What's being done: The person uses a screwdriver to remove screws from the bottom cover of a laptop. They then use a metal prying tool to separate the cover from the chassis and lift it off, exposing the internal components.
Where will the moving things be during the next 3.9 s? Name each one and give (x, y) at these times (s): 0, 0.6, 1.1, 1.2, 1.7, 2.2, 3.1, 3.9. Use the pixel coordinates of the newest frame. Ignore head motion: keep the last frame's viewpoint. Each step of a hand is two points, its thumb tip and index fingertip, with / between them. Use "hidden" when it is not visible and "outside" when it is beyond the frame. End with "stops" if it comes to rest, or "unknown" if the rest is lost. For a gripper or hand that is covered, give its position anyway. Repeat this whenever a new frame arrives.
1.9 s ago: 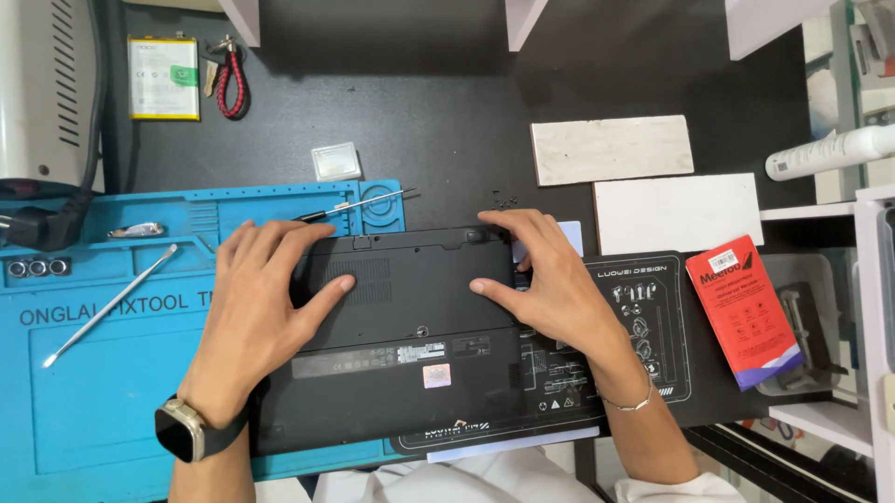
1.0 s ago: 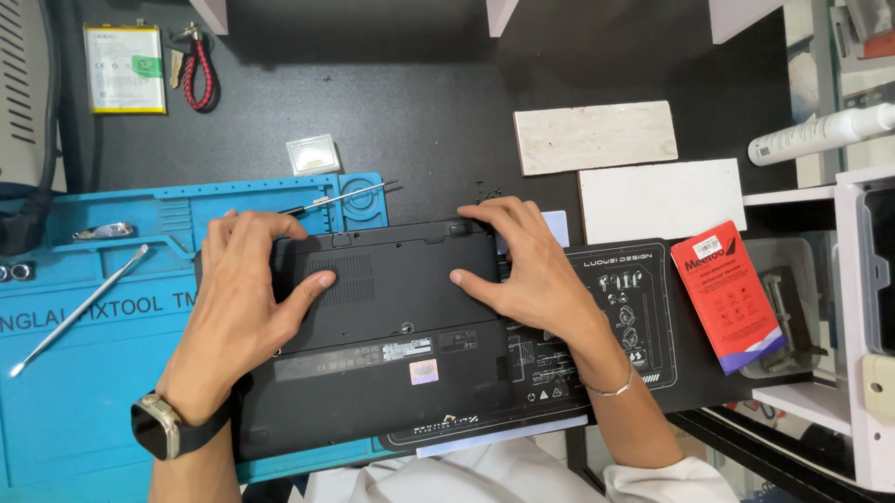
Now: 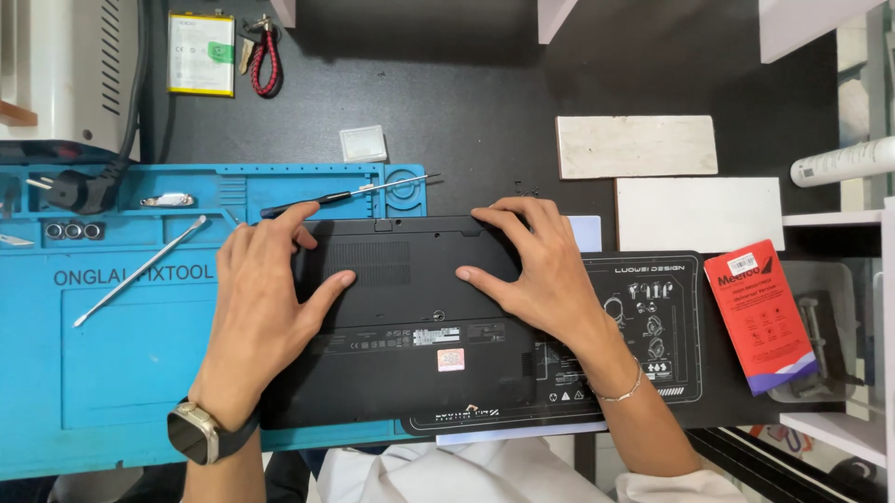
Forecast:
black laptop: (403, 321) (398, 321) (386, 315) (386, 314) (388, 323) stops
left hand: (344, 278)/(312, 205) (344, 272)/(319, 205) (294, 312)/(308, 265) (295, 317)/(307, 273) (287, 330)/(317, 283) (306, 326)/(315, 297) (312, 323)/(315, 307) (316, 328)/(324, 309)
right hand: (464, 276)/(479, 215) (453, 275)/(462, 234) (427, 310)/(421, 258) (428, 313)/(422, 257) (437, 319)/(428, 260) (437, 312)/(430, 258) (435, 314)/(423, 259) (438, 320)/(426, 262)

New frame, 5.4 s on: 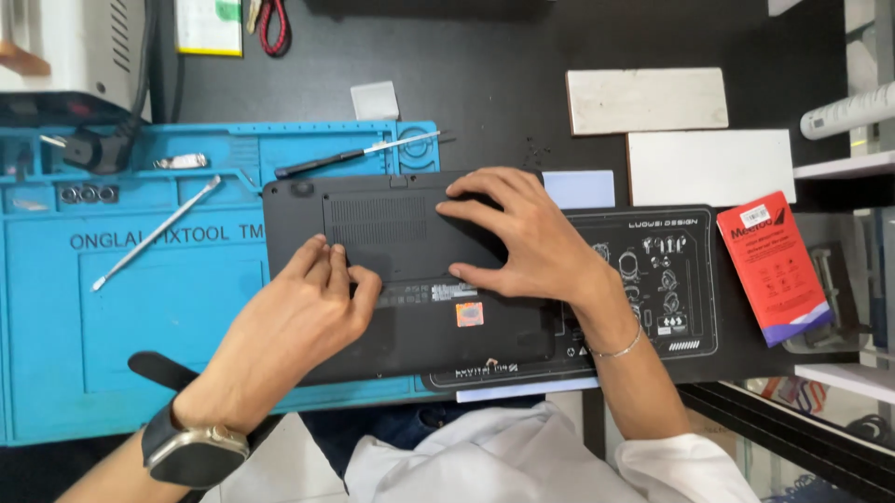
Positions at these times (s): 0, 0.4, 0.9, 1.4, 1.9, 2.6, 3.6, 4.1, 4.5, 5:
left hand: (337, 290)/(336, 277) (337, 294)/(340, 276) (336, 310)/(345, 282) (339, 305)/(340, 284) (331, 309)/(342, 279) (342, 241)/(332, 220) (352, 207)/(330, 190) (351, 212)/(329, 201) (350, 210)/(330, 197) (252, 217)/(235, 199)
right hand: (457, 273)/(444, 211) (461, 272)/(444, 213) (466, 274)/(447, 215) (467, 280)/(451, 214) (465, 277)/(454, 216) (492, 251)/(495, 178) (500, 238)/(516, 161) (499, 242)/(518, 158) (500, 241)/(515, 166) (518, 264)/(541, 191)

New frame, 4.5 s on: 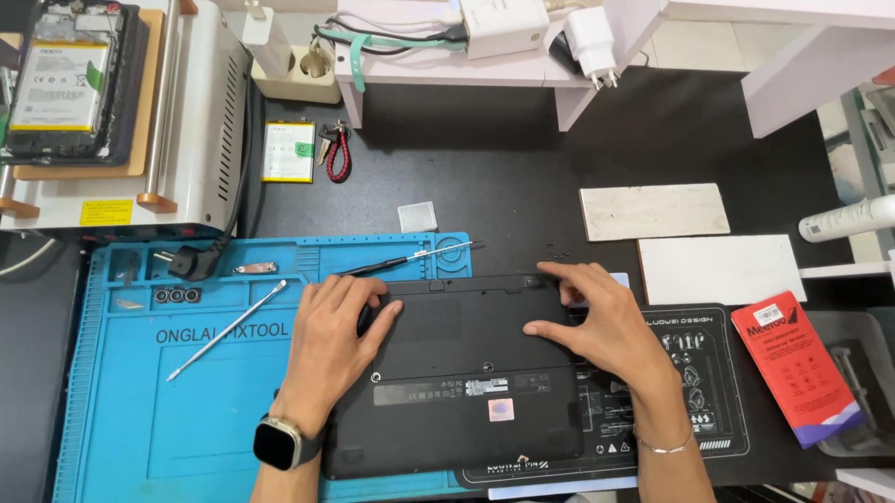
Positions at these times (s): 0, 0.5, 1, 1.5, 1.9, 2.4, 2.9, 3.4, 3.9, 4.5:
metal prying tool: (228, 330) (228, 330) (235, 336) (296, 319) (467, 336) (500, 311) (497, 299) (511, 298) (509, 292) (508, 312)
left hand: (397, 306)/(380, 296) (313, 312)/(301, 296) (245, 329)/(237, 329) (287, 324)/(277, 321) (449, 335)/(448, 320) (493, 330)/(498, 315) (494, 315)/(493, 309) (507, 315)/(494, 320) (506, 308)/(497, 307) (497, 317)/(494, 324)
right hand: (529, 333)/(541, 266) (547, 356)/(565, 289) (552, 363)/(565, 302) (560, 372)/(569, 311) (553, 362)/(560, 322) (513, 363)/(505, 349) (511, 337)/(512, 325) (516, 344)/(512, 334) (512, 336)/(513, 322) (513, 353)/(509, 346)

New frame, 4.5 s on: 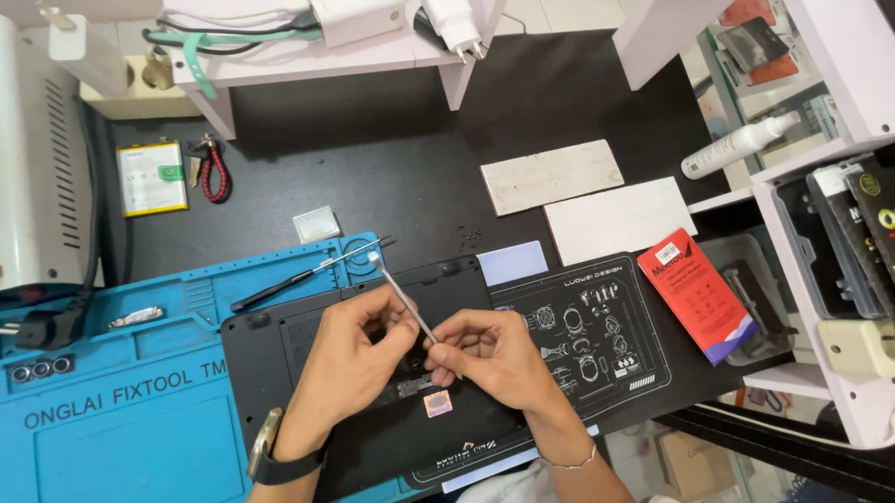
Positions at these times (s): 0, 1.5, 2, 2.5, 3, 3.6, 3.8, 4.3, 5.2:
metal prying tool: (415, 316) (546, 273) (545, 273) (553, 283) (554, 282) (545, 283) (543, 282) (536, 276) (559, 297)
left hand: (411, 320)/(411, 327) (264, 270)/(254, 288) (273, 269)/(259, 286) (281, 271)/(266, 281) (285, 273)/(271, 280) stops
right hand: (436, 351)/(432, 345) (514, 298)/(518, 293) (514, 297)/(520, 290) (514, 301)/(525, 298) (517, 297)/(528, 296) (515, 295)/(526, 288) (514, 295)/(529, 284) (506, 295)/(513, 287) (512, 305)/(531, 307)

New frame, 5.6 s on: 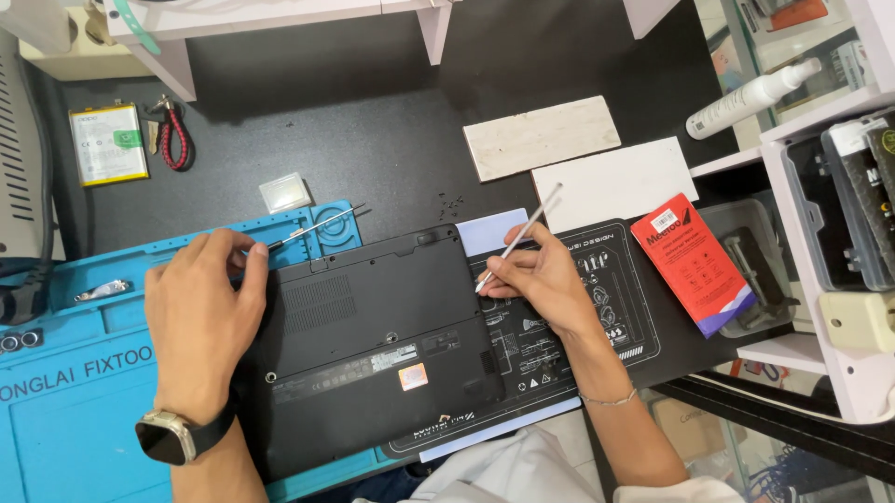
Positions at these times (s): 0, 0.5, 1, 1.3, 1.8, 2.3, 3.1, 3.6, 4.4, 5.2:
black laptop: (355, 348) (352, 350) (332, 363) (332, 363) (366, 340) (386, 325) (391, 321) (390, 323) (370, 332) (356, 344)
metal prying tool: (519, 238) (515, 206) (288, 291) (280, 283) (379, 178) (475, 178) (503, 220) (499, 225) (402, 161) (384, 220)
left hand: (260, 249)/(248, 253) (261, 248)/(253, 253) (330, 297)/(336, 294) (295, 289)/(306, 287) (393, 181)/(397, 194) (486, 165)/(475, 191) (523, 206)/(497, 230) (520, 210)/(494, 238) (413, 163)/(414, 183) (406, 232)/(404, 234)
right hand: (494, 259)/(505, 244) (493, 238)/(490, 230) (372, 307)/(364, 298) (467, 282)/(459, 254) (459, 362)/(472, 311) stops

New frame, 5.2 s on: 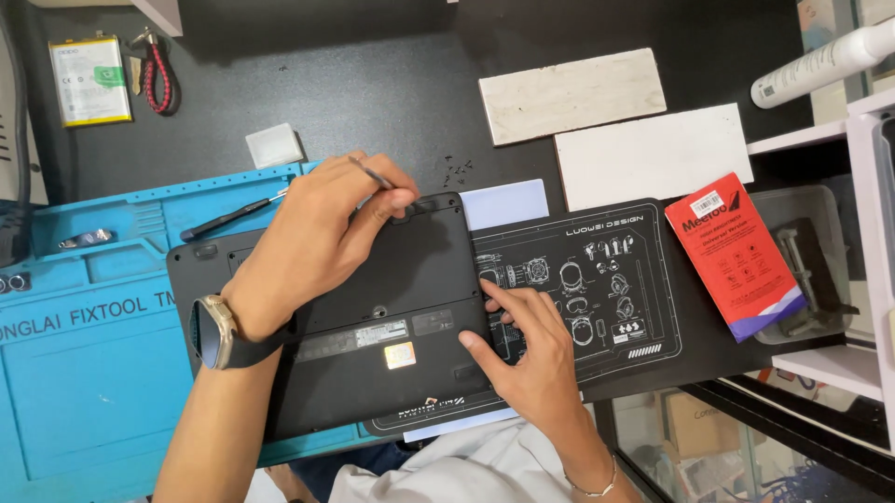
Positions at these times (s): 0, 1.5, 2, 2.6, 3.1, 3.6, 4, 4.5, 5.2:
black laptop: (333, 321) (331, 328) (332, 330) (325, 341) (325, 345) (327, 340) stops
metal prying tool: (380, 180) (475, 470) (466, 476) (251, 473) (142, 461) (156, 455) (150, 453) (151, 455) (310, 421)
left hand: (405, 196)/(403, 198) (472, 486)/(476, 469) (468, 489)/(471, 485) (262, 461)/(261, 443) (153, 427)/(166, 418) (169, 419)/(177, 413) (165, 415)/(178, 409) (166, 416)/(181, 415) (333, 401)/(322, 393)
right hand: (465, 336)/(483, 282) (499, 350)/(492, 307) (499, 349)/(492, 307) (475, 363)/(483, 299) (475, 363)/(484, 298) (476, 361)/(485, 296) (473, 360)/(485, 294) (392, 377)/(379, 327) (391, 377)/(377, 336)

